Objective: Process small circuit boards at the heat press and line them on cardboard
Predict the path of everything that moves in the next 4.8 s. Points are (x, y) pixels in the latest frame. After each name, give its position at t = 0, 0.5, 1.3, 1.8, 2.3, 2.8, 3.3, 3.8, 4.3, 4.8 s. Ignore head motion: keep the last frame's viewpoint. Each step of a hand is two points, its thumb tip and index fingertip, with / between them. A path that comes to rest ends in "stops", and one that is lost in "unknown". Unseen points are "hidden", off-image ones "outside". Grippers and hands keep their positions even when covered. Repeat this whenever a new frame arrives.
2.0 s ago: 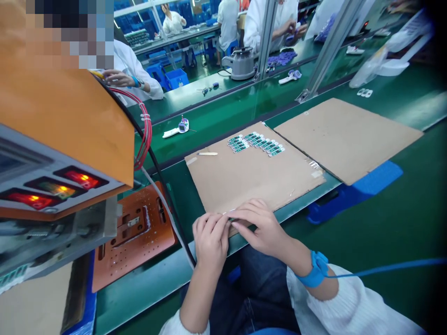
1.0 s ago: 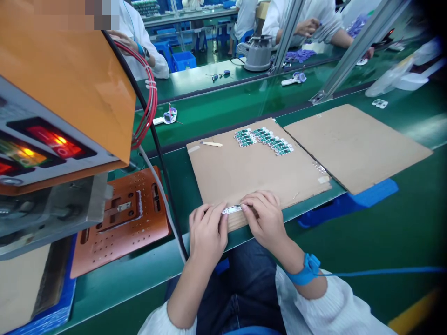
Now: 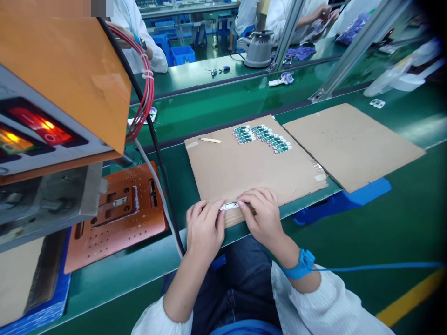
small green and white circuit board: (229, 206) (232, 207) (225, 206) (226, 207) (226, 207) (232, 205) (233, 206) (233, 206) (233, 205) (241, 205)
left hand: (221, 210)/(224, 201) (224, 214)/(228, 214) (220, 211)/(222, 200) (220, 211)/(222, 200) (222, 209)/(223, 202) (224, 206)/(228, 208) (226, 211)/(230, 209) (225, 212)/(232, 208) (224, 206)/(228, 208) (236, 200)/(236, 214)
right hand: (242, 201)/(238, 204) (239, 217)/(231, 216) (235, 207)/(230, 207) (235, 207)/(231, 208) (236, 207)/(231, 209) (238, 205)/(236, 204) (238, 205)/(238, 207) (241, 206)/(235, 206) (241, 206)/(234, 205) (252, 200)/(245, 211)

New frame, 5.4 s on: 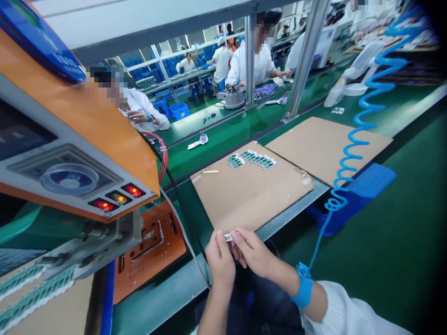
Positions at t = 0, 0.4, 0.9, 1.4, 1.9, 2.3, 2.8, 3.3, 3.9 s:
small green and white circuit board: (228, 237) (227, 240) (226, 241) (228, 241) (230, 242) (236, 241) (235, 238) (249, 244) (282, 226)
left hand: (220, 231)/(228, 248) (218, 235)/(226, 251) (217, 235)/(226, 252) (216, 236)/(226, 251) (217, 235)/(227, 250) (217, 236)/(230, 248) (218, 239)/(229, 246) (235, 247)/(242, 245) (227, 231)/(211, 226)
right hand: (231, 231)/(234, 250) (228, 233)/(235, 253) (228, 235)/(232, 250) (229, 239)/(235, 250) (233, 247)/(230, 255) (237, 250)/(235, 257) (234, 241)/(229, 235) (256, 244)/(253, 248) (293, 228)/(290, 227)

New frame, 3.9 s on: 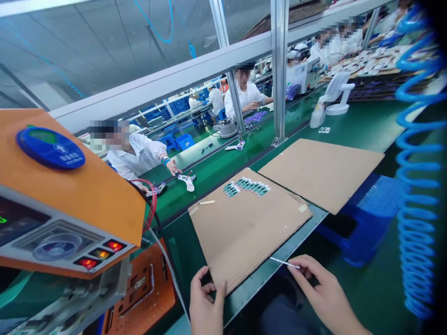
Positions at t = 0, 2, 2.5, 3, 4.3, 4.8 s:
small green and white circuit board: (285, 262) (215, 185) stops
flat wooden stick tool: (207, 202) (207, 202) (207, 202) (207, 202) (294, 182) (305, 180)
white and purple device housing with wired circuit board: (187, 181) (187, 181) (212, 209) (230, 231) (228, 235) (228, 235)
left hand: (221, 274)/(206, 267) (195, 180)/(189, 180) unknown

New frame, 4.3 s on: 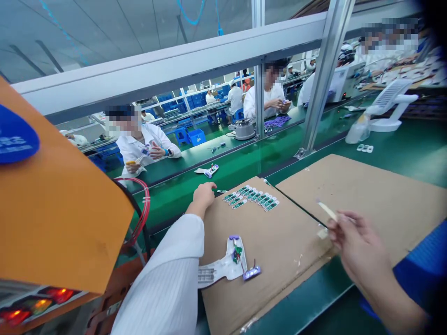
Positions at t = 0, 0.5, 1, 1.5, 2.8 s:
small green and white circuit board: (221, 192) (223, 191) (222, 191) (184, 256) (268, 292)
flat wooden stick tool: (329, 212) (343, 210) (323, 210) (325, 213) hidden
brown cardboard sheet with taped corners: (262, 247) (262, 247) (262, 247) (262, 247) (299, 202)
left hand: (215, 190)/(217, 188) (220, 191)/(224, 191) (222, 189)/(219, 190) (186, 254)/(186, 253) (268, 300)/(264, 301)
right hand: (333, 208)/(336, 211) (332, 222)/(326, 216) (310, 223)/(309, 214) (310, 224)/(310, 222) (372, 163)/(370, 164)

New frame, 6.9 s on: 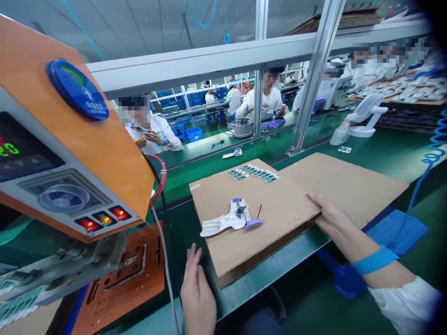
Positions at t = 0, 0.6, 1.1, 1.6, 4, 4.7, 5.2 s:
flat wooden stick tool: hidden (332, 196) (337, 262) (321, 271) (224, 324) outside (242, 305)
white and purple device housing with wired circuit board: (235, 218) (235, 218) (229, 231) (229, 232) outside outside outside
left hand: (203, 262)/(204, 244) (211, 268)/(202, 250) (247, 247)/(238, 238) (253, 246)/(238, 240) (168, 313)/(180, 302) (173, 308)/(190, 309) (189, 300)/(207, 296)
right hand: (305, 194)/(307, 193) (315, 204)/(314, 199) (338, 270)/(335, 257) (313, 270)/(311, 274) outside outside (233, 308)/(232, 325)

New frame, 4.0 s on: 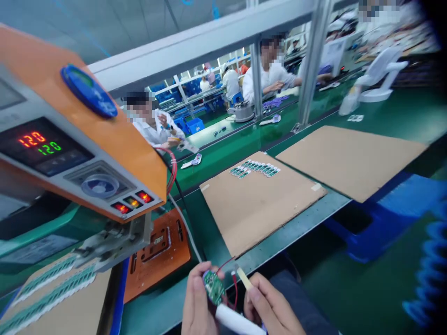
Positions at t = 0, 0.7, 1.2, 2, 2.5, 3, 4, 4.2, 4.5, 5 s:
flat wooden stick tool: (244, 278) (252, 289) (258, 264) (262, 269) (302, 278) (292, 243) (253, 221) (256, 224) (260, 223) (263, 226)
white and purple device housing with wired circuit board: (225, 305) (230, 325) (226, 325) (246, 279) (273, 290) (238, 247) (217, 215) (218, 227) (223, 212) (232, 207)
left hand: (198, 272)/(206, 267) (201, 270)/(215, 271) (213, 263)/(228, 261) (241, 243)/(259, 253) (250, 265)/(269, 280) (244, 245)/(246, 227) (229, 211)/(226, 212) (228, 226)/(224, 224) (232, 213)/(232, 206) (226, 203)/(229, 201)
right hand: (250, 285)/(251, 315) (252, 294)/(250, 313) (251, 265)/(251, 279) (249, 291)/(241, 272) (282, 317)/(289, 291) (254, 243)/(263, 242) (250, 223)/(249, 224) (253, 225)/(250, 222) (256, 222)/(255, 220) (254, 224)/(254, 220)

